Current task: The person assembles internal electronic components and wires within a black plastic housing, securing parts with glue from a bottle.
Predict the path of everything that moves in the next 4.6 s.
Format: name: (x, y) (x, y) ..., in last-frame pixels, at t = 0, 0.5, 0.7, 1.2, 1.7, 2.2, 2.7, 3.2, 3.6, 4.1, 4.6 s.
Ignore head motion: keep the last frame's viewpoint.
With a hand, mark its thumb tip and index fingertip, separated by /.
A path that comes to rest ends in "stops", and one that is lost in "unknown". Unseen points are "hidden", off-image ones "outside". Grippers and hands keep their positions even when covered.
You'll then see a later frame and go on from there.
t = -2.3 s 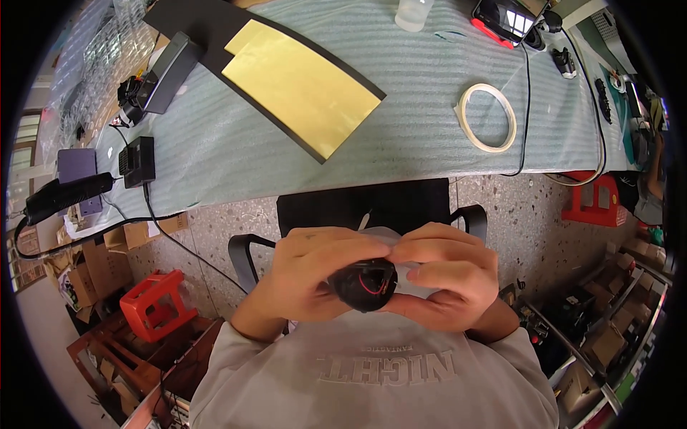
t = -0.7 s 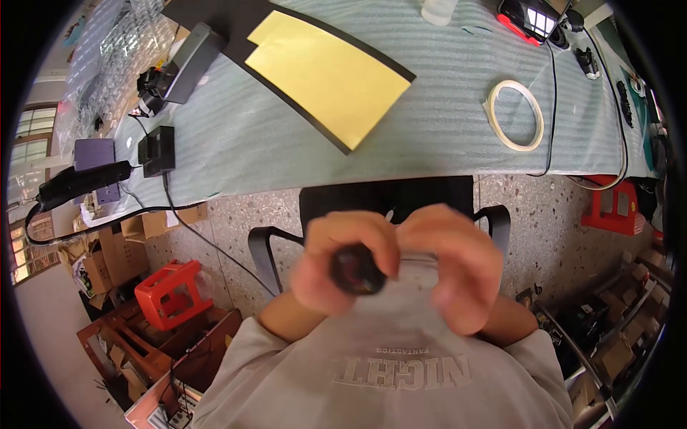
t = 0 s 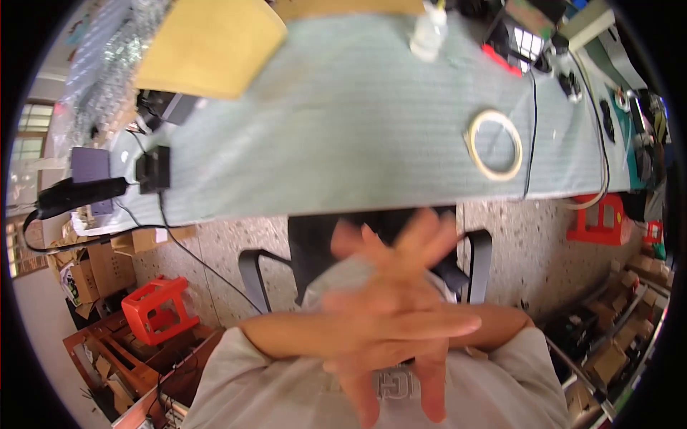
black plastic housing: hidden hidden hidden hidden hidden (416, 305) (404, 309) (387, 317) (386, 294) (347, 271) (371, 269)
roll of masking tape: (494, 145) (494, 145) (494, 145) (494, 145) (494, 145) (494, 145) (494, 145) (494, 145) (494, 145) (495, 147) (427, 282)
left hand: (458, 403)/(418, 383) (451, 412)/outside (463, 400)/(370, 402) (445, 374)/(417, 339) (375, 359)/(386, 305) (347, 311)/(364, 195) (408, 317)/(375, 313) (398, 320)/(363, 314) (388, 308)/(367, 284) (334, 249)/(343, 247) (368, 274)/(374, 248)
right hand: (444, 413)/(363, 355) (442, 419)/outside (457, 383)/(408, 412) (393, 401)/(355, 384) (365, 395)/(351, 364) (473, 272)/(403, 288) (448, 276)/(405, 281) (406, 313)/(384, 297) (384, 308)/(379, 287) (475, 167)/(485, 161) (414, 315)/(413, 302)

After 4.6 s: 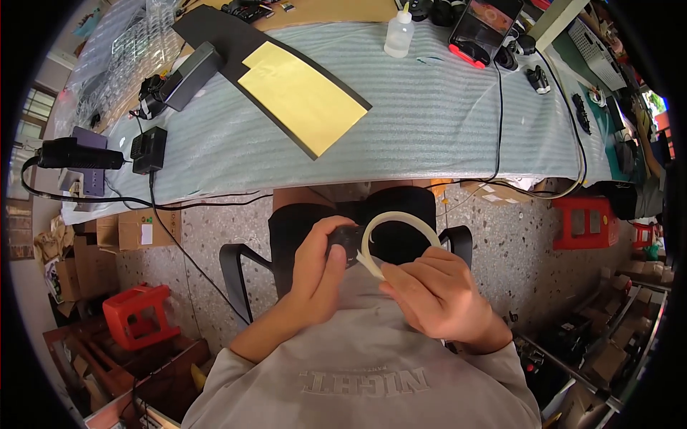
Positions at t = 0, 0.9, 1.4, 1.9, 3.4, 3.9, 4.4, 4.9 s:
black plastic housing: (345, 242) (345, 256) (337, 265) (330, 267) (348, 289) (344, 311) (334, 315) (342, 301)
roll of masking tape: (400, 247) (405, 251) (405, 252) (402, 256) (405, 262) (400, 280) (402, 277) (402, 267)
left hand: (341, 247)/(348, 222) (346, 262)/(344, 232) (353, 272)/(340, 235) (351, 275)/(335, 244) (367, 314)/(370, 259) (325, 305)/(365, 286) (306, 310)/(363, 299) (338, 299)/(357, 276)
right hand: (390, 289)/(387, 269) (392, 289)/(397, 296) (393, 287)/(388, 292) (394, 295)/(376, 291) (394, 299)/(370, 292) (392, 317)/(362, 316) (397, 317)/(358, 311) (377, 307)/(389, 298)

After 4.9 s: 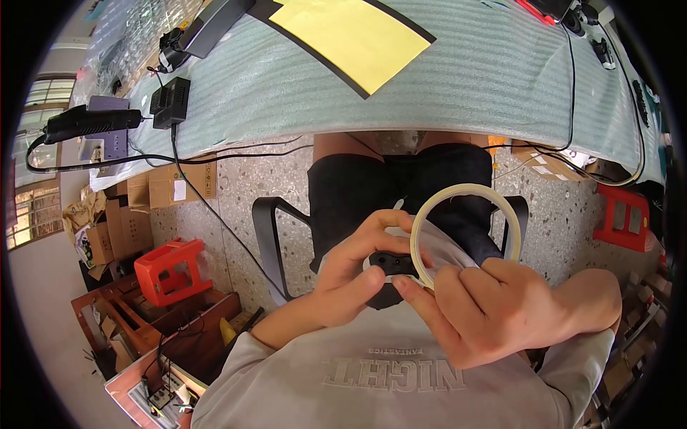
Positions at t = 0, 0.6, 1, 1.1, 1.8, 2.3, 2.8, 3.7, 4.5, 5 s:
black plastic housing: (389, 275) (388, 273) (384, 272) (381, 274) (365, 286) (389, 275) (405, 283) (363, 271) (391, 272) (391, 276)
roll of masking tape: (465, 239) (463, 247) (470, 253) (470, 255) (469, 269) (471, 258) (471, 263) (483, 272) (457, 262) (459, 268)
left hand: (385, 274)/(409, 244) (382, 274)/(386, 245) (372, 262)/(378, 240) (365, 262)/(374, 240) (337, 265)/(358, 245) (377, 276)/(393, 248) (403, 291)/(426, 256) (309, 237)/(382, 233) (364, 285)/(406, 234) (397, 295)/(402, 240)
right hand: (429, 284)/(444, 275) (442, 291)/(413, 279) (450, 298)/(410, 281) (452, 300)/(411, 284) (439, 311)/(412, 298) (424, 296)/(462, 295) (431, 301)/(448, 291) (466, 307)/(444, 299) (449, 307)/(421, 292) (449, 306)/(418, 293)

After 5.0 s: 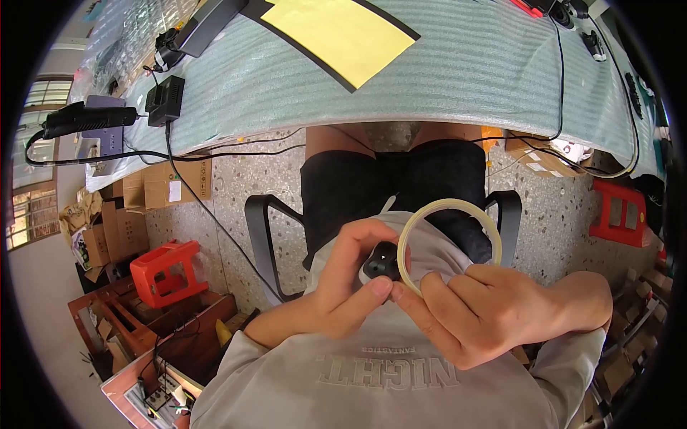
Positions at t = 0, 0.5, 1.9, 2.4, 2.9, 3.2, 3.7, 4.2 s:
black plastic housing: (381, 265) (377, 294) (374, 307) (357, 275) (371, 297) (196, 301) (356, 254) (395, 248)
roll of masking tape: (449, 250) (457, 251) (447, 251) (453, 248) (448, 265) (533, 178) (525, 58) (525, 58)
left hand: (388, 283)/(393, 229) (362, 286)/(369, 257) (359, 336)/(367, 278) (352, 274)/(385, 250) (372, 288)/(366, 271) (162, 275)/(183, 260) (300, 261)/(310, 232) (336, 278)/(357, 229)
right hand: (442, 296)/(409, 281) (441, 295)/(419, 287) (431, 309)/(390, 313) (444, 293)/(407, 289) (435, 299)/(416, 288) (517, 218)/(498, 181) (361, 250)/(425, 226) (373, 265)/(422, 249)

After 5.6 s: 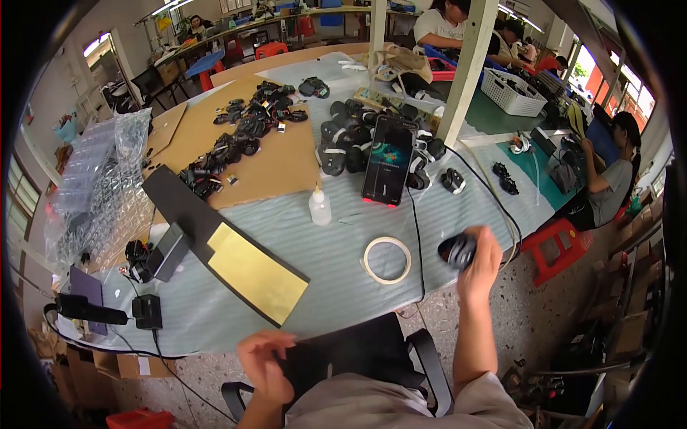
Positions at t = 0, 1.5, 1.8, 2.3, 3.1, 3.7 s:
gray box-shaped device with cord: (169, 251) (177, 243) (229, 266) (224, 275) (235, 286) (235, 286)
open black housing with circuit board and wires: hidden hidden hidden (202, 172) (356, 385) (342, 368)
left hand: (272, 360)/(272, 334) (186, 265)/(164, 239) (231, 288)/(209, 258) (233, 290)/(207, 272) (353, 382)/(370, 371) (344, 395)/(351, 385)
right hand: (479, 227)/(457, 237) (255, 269)/(243, 241) (273, 300)/(258, 271) (206, 179)/(205, 168) (367, 394)/(357, 368) (355, 391)/(355, 364)

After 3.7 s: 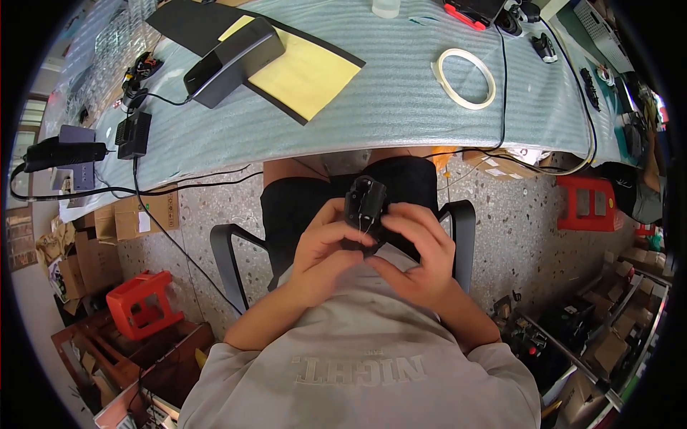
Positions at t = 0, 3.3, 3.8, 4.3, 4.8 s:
open black housing with circuit board and wires: (366, 212) hidden hidden (278, 244) (340, 244)

